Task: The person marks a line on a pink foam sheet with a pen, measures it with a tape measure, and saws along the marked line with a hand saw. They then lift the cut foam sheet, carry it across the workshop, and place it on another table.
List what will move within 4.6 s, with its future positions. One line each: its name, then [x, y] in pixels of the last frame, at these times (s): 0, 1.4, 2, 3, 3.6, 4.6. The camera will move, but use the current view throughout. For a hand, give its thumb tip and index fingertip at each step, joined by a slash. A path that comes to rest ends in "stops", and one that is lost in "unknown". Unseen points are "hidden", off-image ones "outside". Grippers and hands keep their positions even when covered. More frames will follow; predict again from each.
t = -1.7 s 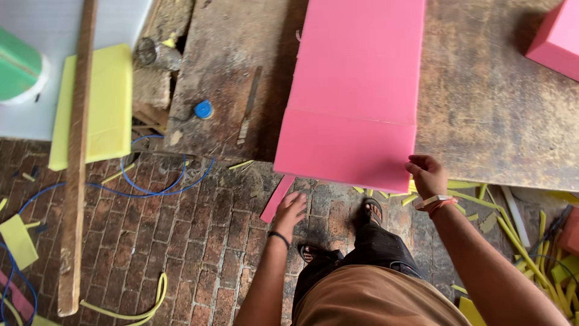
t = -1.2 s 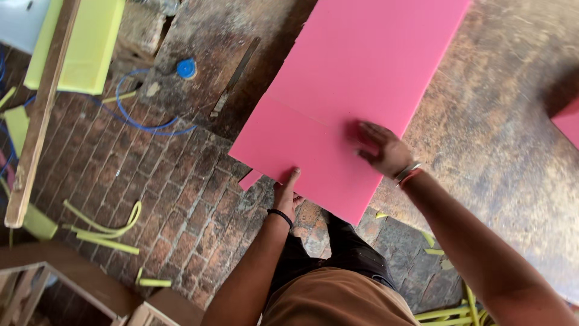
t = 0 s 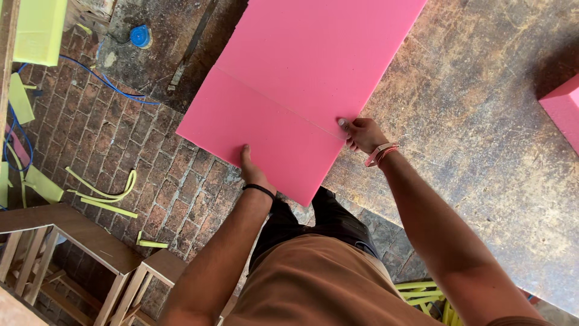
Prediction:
long pink foam sheet with a seam: [321, 50] outside [326, 4] outside outside outside
left hand: [245, 144]/[261, 141] [248, 143]/[257, 151] [217, 117]/[220, 128] [215, 109]/[214, 120] [168, 129]/[130, 115] [205, 52]/outside
right hand: [339, 119]/[343, 135] [296, 130]/[280, 85] [259, 101]/[250, 54] [308, 78]/[335, 44] [307, 56]/[313, 41] [216, 51]/outside

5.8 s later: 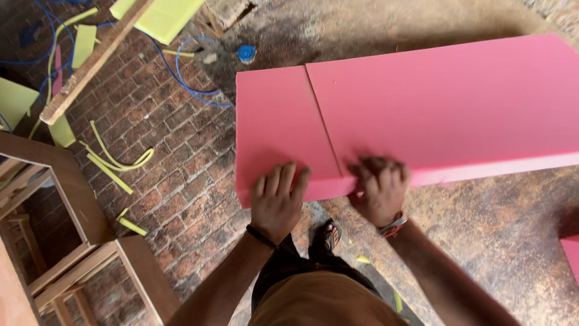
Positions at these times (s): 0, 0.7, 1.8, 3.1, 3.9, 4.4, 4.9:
long pink foam sheet with a seam: [416, 120] [393, 137] [394, 133] [389, 135] [393, 136] [410, 133] [435, 90]
left hand: [292, 185]/[302, 167] [294, 189]/[277, 164] [299, 154]/[292, 130] [299, 120]/[288, 95] [298, 117]/[288, 94] [279, 132]/[253, 110] [268, 119]/[251, 97]
right hand: [350, 175]/[352, 160] [299, 206]/[321, 164] [298, 173]/[317, 129] [297, 126]/[313, 87] [291, 126]/[309, 92] [319, 171]/[332, 139] [376, 149]/[430, 139]

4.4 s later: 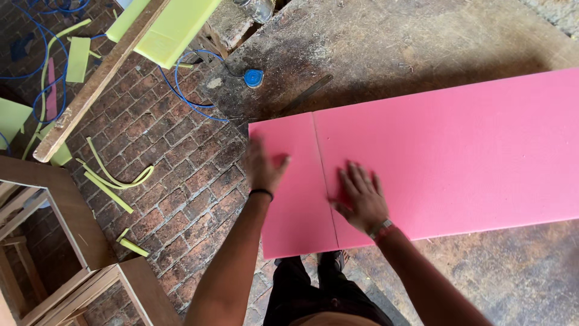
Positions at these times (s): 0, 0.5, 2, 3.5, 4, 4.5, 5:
long pink foam sheet with a seam: [430, 163] [464, 129] [433, 152] [416, 152] [400, 154] [411, 147] [419, 140]
left hand: [287, 158]/[260, 136] [283, 167]/[263, 141] [287, 182]/[272, 158] [365, 124]/[360, 84] [328, 188]/[327, 159] [276, 189]/[263, 175] [269, 153]/[266, 149]
right hand: [332, 203]/[345, 169] [395, 184]/[454, 171] [388, 201]/[385, 206] [336, 165]/[359, 142] [352, 162]/[361, 143] [357, 192]/[357, 183] [429, 177]/[409, 167]

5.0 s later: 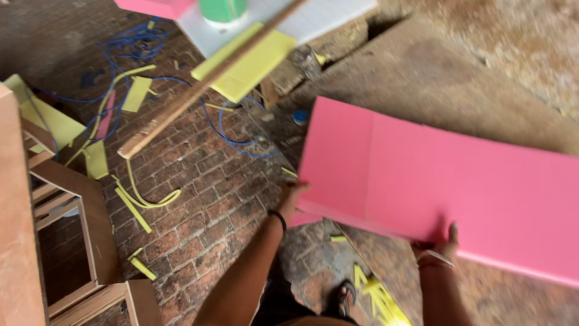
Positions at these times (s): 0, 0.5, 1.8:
long pink foam sheet with a seam: [443, 186] [348, 87] outside
left hand: [311, 182]/[305, 180] [195, 150]/[210, 140] [180, 75]/[182, 78]
right hand: [453, 220]/[433, 211] [370, 138]/[379, 125] [200, 53]/[201, 57]

